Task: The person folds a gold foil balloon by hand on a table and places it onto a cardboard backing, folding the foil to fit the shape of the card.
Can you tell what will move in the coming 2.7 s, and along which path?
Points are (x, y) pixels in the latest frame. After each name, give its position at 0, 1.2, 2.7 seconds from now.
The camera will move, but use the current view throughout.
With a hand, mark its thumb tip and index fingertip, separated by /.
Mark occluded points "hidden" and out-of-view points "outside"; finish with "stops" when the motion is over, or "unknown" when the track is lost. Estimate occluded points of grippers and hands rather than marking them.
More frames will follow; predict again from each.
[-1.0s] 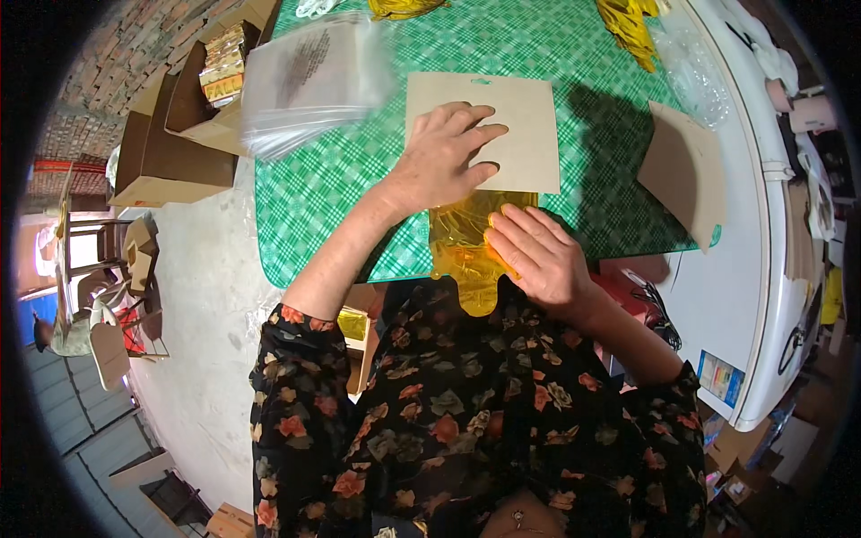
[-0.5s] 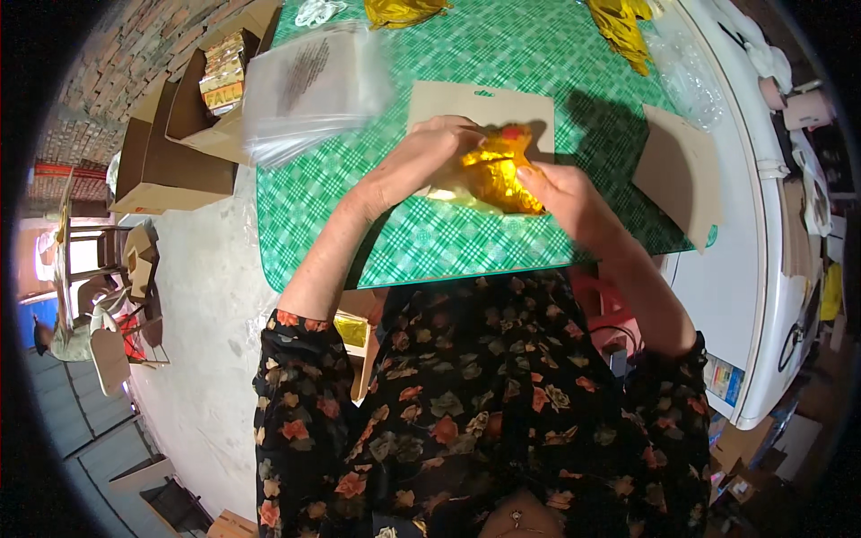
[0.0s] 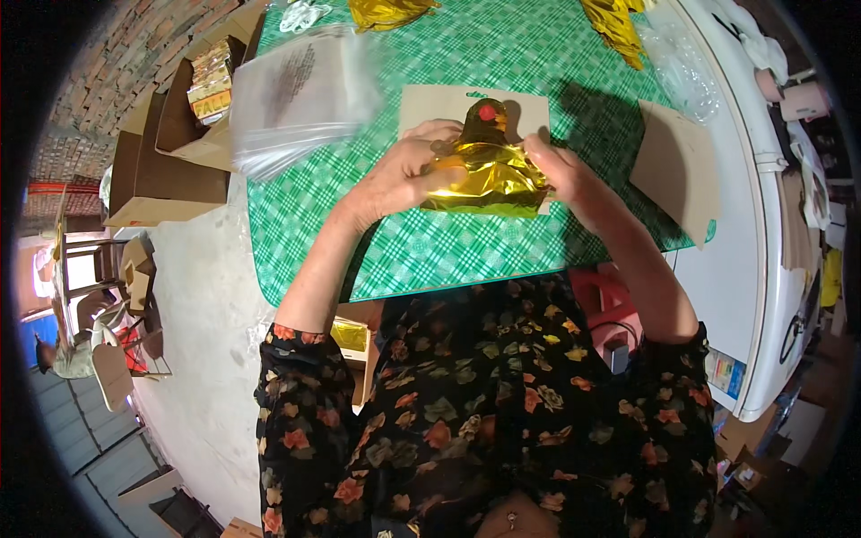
left hand: (461, 179)/(469, 163) (410, 208)/(417, 177) (485, 267)/(498, 205)
right hand: (523, 152)/(504, 157) (531, 205)/(541, 171) (528, 191)/(535, 162)

